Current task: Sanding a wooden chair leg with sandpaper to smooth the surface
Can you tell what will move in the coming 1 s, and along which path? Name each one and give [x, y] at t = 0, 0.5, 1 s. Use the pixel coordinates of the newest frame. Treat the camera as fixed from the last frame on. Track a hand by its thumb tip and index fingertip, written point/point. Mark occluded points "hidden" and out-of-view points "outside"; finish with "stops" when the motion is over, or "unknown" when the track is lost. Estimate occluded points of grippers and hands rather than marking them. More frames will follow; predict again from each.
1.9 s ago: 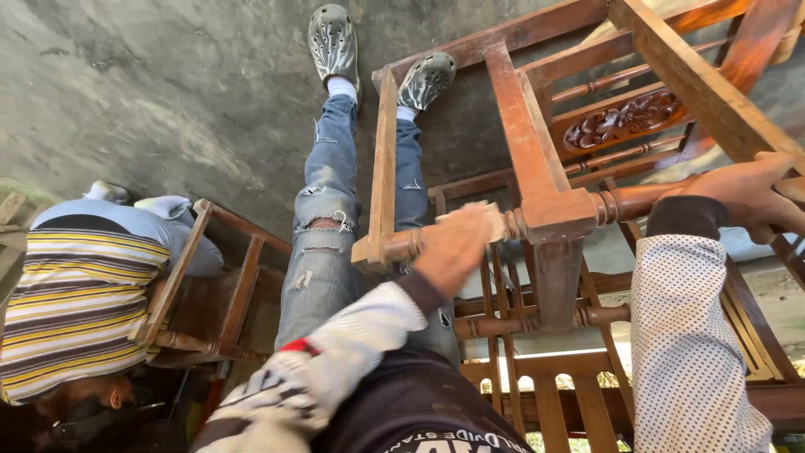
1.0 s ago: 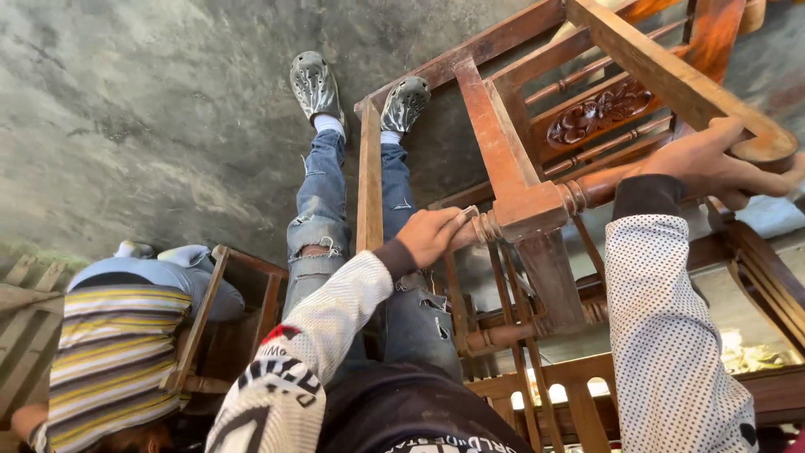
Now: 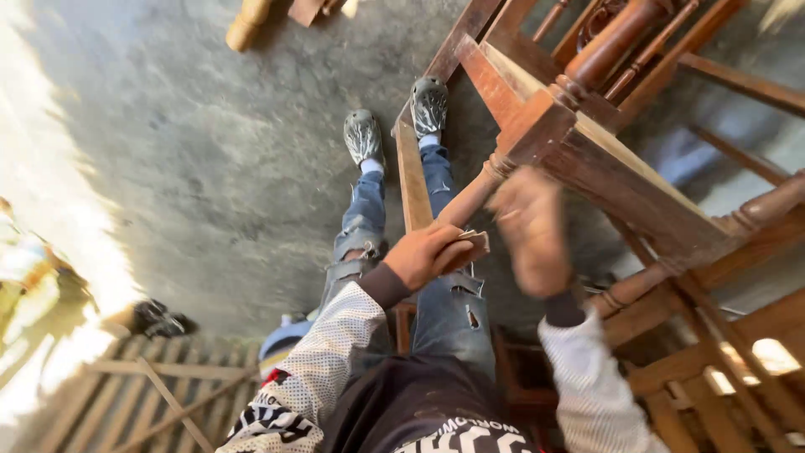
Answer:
folded reddish-brown sandpaper: [470, 245] [466, 230] [465, 231]
left hand: [463, 245]/[460, 238] [458, 220]/[444, 220] [463, 222]/[448, 226]
right hand: [512, 214]/[511, 190] [465, 225]/[476, 233] [471, 224]/[471, 236]

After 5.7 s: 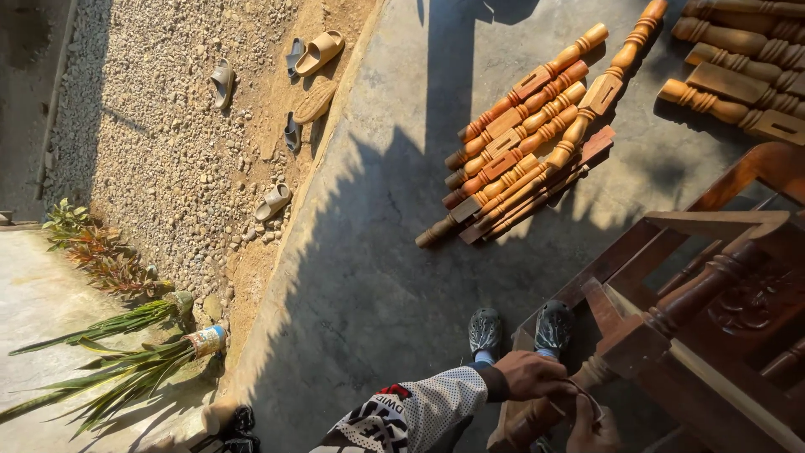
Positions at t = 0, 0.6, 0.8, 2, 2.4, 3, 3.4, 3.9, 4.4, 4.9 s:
folded reddish-brown sandpaper: [584, 396] [562, 408] [532, 418] [568, 382] [553, 389] [529, 399] [512, 407] outside outside outside
left hand: [566, 388]/[551, 385] [554, 401]/[531, 391] [535, 416]/[511, 404] [575, 384]/[548, 378] [563, 396]/[558, 392] [533, 413]/[530, 414] [511, 400]/[484, 390] [502, 420]/[503, 375] [493, 306]/[497, 304] [543, 337]/[564, 364]
right hand: [581, 399]/[575, 407] [563, 407]/[555, 411] [542, 418]/[532, 417] [576, 381]/[574, 382] unknown

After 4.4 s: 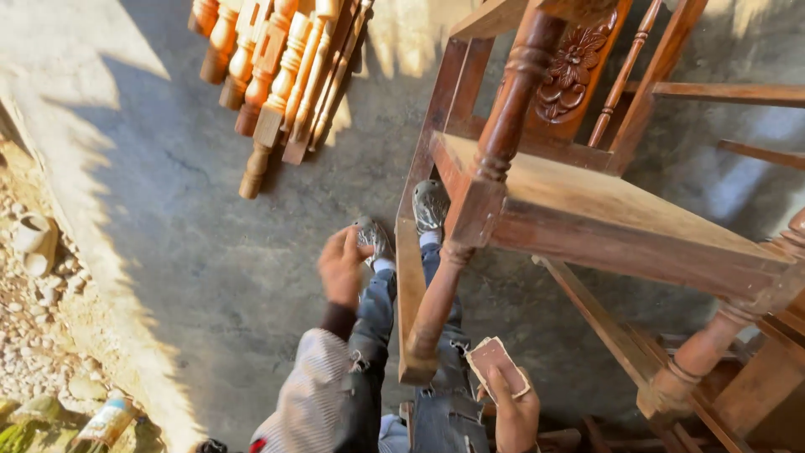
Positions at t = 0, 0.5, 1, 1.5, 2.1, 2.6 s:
folded reddish-brown sandpaper: [497, 367] [504, 331] [472, 272] [465, 276] [465, 262] [453, 264]
left hand: [352, 236]/[357, 228] [414, 235]/[449, 244] [464, 259]/[453, 265] [453, 265]/[446, 268] [447, 235]/[454, 255] [443, 227]/[444, 245]
right hand: [494, 375]/[490, 370] [507, 338]/[500, 322] [469, 266]/[465, 270] [477, 273]/[477, 276] [474, 247]/[468, 265] [454, 253]/[456, 283]

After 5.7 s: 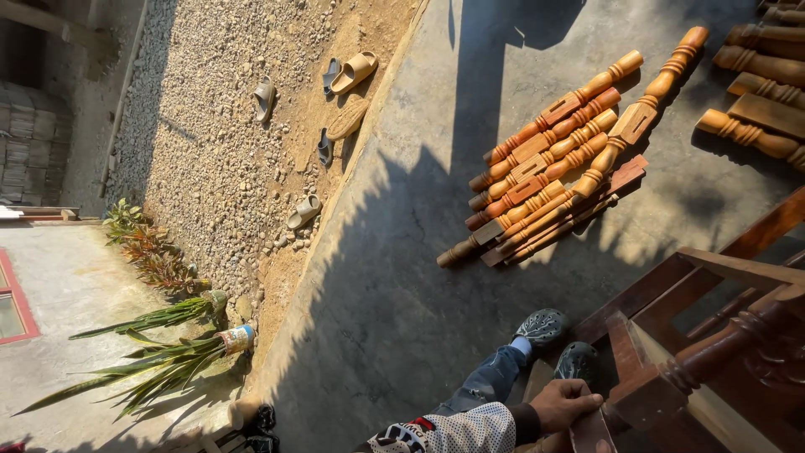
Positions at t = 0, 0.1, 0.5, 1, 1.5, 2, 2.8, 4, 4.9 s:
folded reddish-brown sandpaper: [591, 432] [581, 427] [573, 428] [579, 432] [582, 433] [576, 418] [586, 435] [606, 447] [606, 447]
left hand: [597, 397]/[587, 410] [592, 396]/[582, 406] [588, 399]/[573, 409] [589, 397]/[576, 410] [582, 390]/[575, 409] [583, 386]/[572, 396] [588, 406]/[575, 422] [607, 416]/[590, 428] [625, 435]/[602, 438]

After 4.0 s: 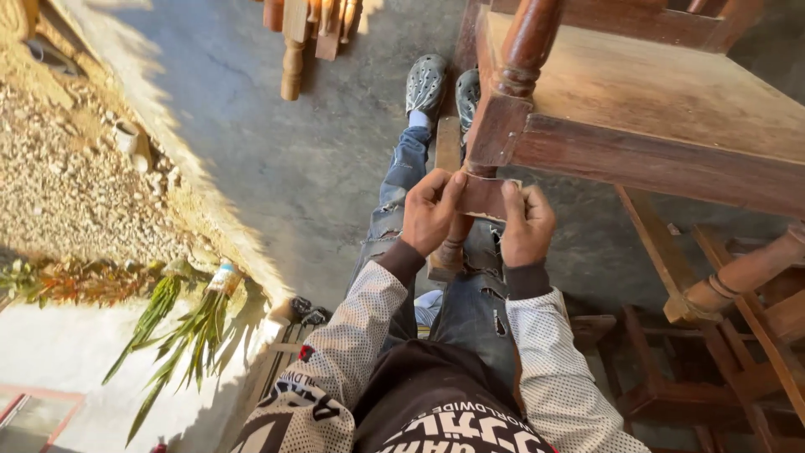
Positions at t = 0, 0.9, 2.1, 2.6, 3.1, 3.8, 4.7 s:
folded reddish-brown sandpaper: [484, 198] [488, 193] [480, 185] [478, 186] [478, 190] [471, 187] [458, 184]
left hand: [464, 175]/[461, 196] [484, 184]/[469, 203] [470, 188]/[466, 207] [469, 189]/[462, 210] [471, 188]/[464, 211] [453, 156]/[459, 170] [448, 148]/[448, 172]
right hand: [509, 186]/[507, 212] [510, 178]/[500, 163] [508, 161]/[502, 175] [501, 160]/[499, 166] [501, 167]/[504, 154] [502, 173]/[479, 194] [471, 171]/[467, 200]

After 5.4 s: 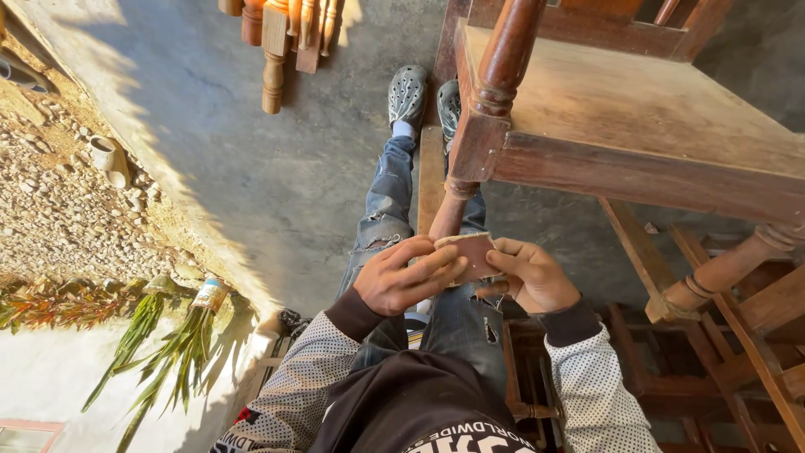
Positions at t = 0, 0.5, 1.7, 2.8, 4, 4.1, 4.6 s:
folded reddish-brown sandpaper: [468, 257] [465, 237] [452, 212] [461, 200] [461, 194] [465, 197] [459, 213]
left hand: [447, 269]/[458, 267] [453, 230]/[451, 221] [432, 183]/[436, 205] [444, 184]/[435, 215] [477, 189]/[449, 206] [476, 187]/[443, 203] [460, 202]/[454, 152]
right hand: [490, 248]/[483, 257] [477, 235]/[481, 231] [483, 188]/[463, 209] [478, 176]/[477, 168] [471, 166]/[476, 159] [480, 166]/[484, 150] [489, 179]/[474, 196]

